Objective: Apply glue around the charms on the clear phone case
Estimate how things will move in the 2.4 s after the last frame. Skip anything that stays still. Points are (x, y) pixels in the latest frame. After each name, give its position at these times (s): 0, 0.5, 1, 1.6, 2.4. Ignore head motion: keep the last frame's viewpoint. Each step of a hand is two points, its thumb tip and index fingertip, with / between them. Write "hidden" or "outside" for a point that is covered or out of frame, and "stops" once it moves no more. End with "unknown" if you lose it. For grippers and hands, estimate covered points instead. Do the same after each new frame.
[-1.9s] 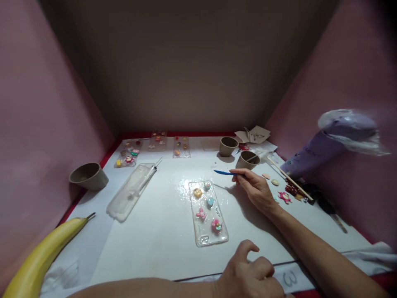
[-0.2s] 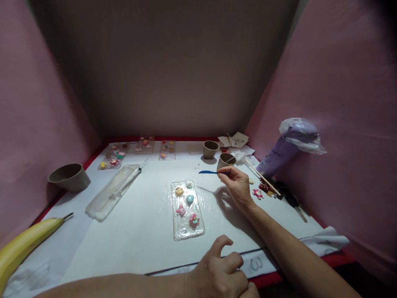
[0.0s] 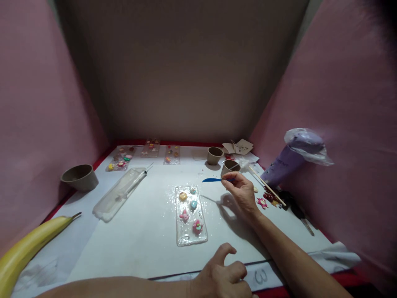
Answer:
left hand: (254, 285)/outside (252, 287)/(239, 288) (254, 280)/(239, 291) (251, 281)/(243, 291) (246, 286)/(238, 288)
right hand: (222, 179)/(223, 177) (227, 181)/(227, 178) (222, 183)/(219, 184) (223, 179)/(224, 172) (227, 175)/(227, 169)

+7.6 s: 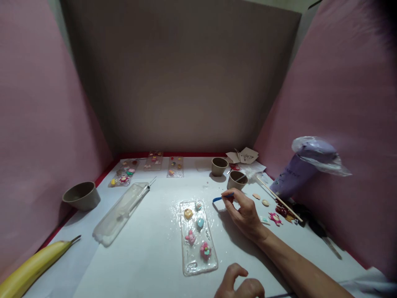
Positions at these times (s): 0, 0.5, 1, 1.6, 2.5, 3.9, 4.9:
blue plastic spatula tool: (221, 198) (222, 197) (222, 198) (222, 197) (232, 187) (221, 184) (221, 184)
right hand: (226, 198)/(223, 197) (226, 197)/(224, 196) (227, 197)/(224, 197) (228, 198)/(224, 197) (237, 190)/(237, 187) (226, 186)/(222, 185) (225, 186)/(222, 185)

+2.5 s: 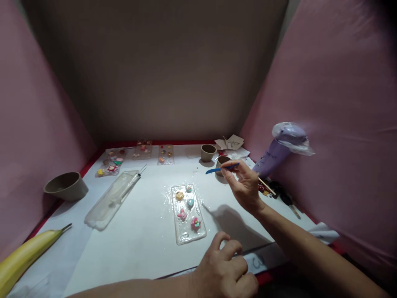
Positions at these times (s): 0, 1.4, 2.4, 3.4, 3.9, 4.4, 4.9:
blue plastic spatula tool: (219, 170) (209, 169) (209, 168) (209, 169) (206, 173) (202, 178) (201, 179)
left hand: (256, 272)/(247, 282) (254, 256)/(243, 266) (254, 259)/(242, 271) (252, 260)/(244, 272) (255, 262)/(240, 271) stops
right hand: (223, 171)/(223, 169) (213, 170)/(210, 169) (213, 170)/(210, 169) (213, 170)/(211, 169) (210, 174)/(209, 171) (206, 178)/(205, 176) (206, 179)/(204, 177)

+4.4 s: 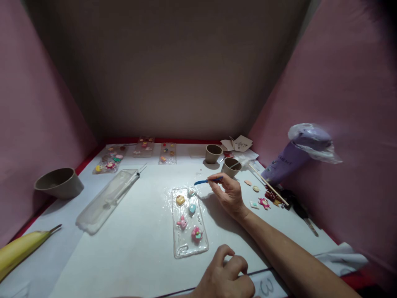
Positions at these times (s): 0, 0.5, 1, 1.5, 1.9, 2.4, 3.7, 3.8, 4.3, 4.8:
left hand: (264, 287)/(244, 297) (264, 287)/(245, 297) (260, 285)/(248, 296) (261, 287)/outside stops
right hand: (211, 182)/(209, 179) (210, 182)/(208, 181) (209, 183)/(206, 182) (210, 183)/(207, 182) (210, 184)/(206, 183) (210, 184)/(206, 183) (210, 184)/(207, 183) (210, 184)/(206, 183) (210, 187)/(205, 187) (210, 188)/(205, 187)

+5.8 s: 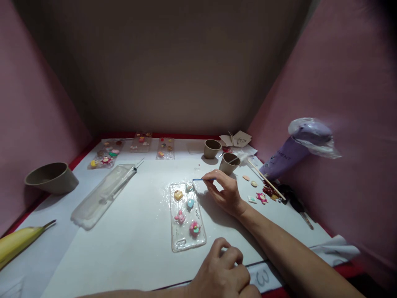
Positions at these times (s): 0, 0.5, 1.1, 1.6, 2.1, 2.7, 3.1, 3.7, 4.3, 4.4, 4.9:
blue plastic spatula tool: (202, 179) (202, 179) (202, 178) (202, 179) (202, 180) (212, 169) (218, 162) (219, 155) (217, 162) (216, 164) (212, 168)
right hand: (208, 182)/(204, 181) (209, 182)/(204, 181) (209, 181)/(204, 180) (208, 182)/(204, 180) (209, 182)/(204, 181) (216, 172)/(214, 169) (223, 166)/(222, 163) (221, 154)/(220, 154) (220, 161)/(219, 161) (218, 164)/(217, 164) (216, 168)/(213, 167)

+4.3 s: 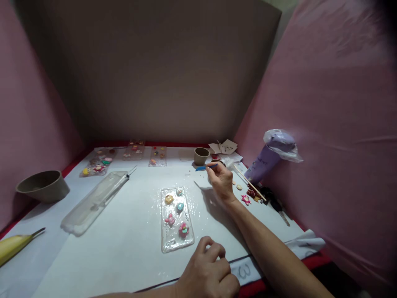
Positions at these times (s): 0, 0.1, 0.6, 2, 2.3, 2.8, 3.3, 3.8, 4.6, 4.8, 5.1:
blue plastic spatula tool: (205, 168) (204, 169) (201, 173) (190, 182) (190, 183) (190, 184) (190, 183) (190, 184) (199, 174) stops
left hand: (237, 270)/(230, 282) (238, 271)/(230, 282) (236, 268)/(229, 280) (233, 267)/(228, 282) (232, 266)/(229, 283) (231, 265)/(230, 283) (232, 266)/(230, 283) (233, 267)/(229, 283) (234, 266)/(229, 281) (233, 264)/(230, 281) (236, 267)/(230, 281)
right hand: (207, 167)/(207, 167) (206, 170)/(204, 169) (204, 173)/(201, 173) (195, 183)/(193, 182) (194, 185)/(191, 184) (194, 185)/(191, 184) (195, 185)/(191, 184) (195, 185)/(191, 185) (203, 174)/(201, 173) stops

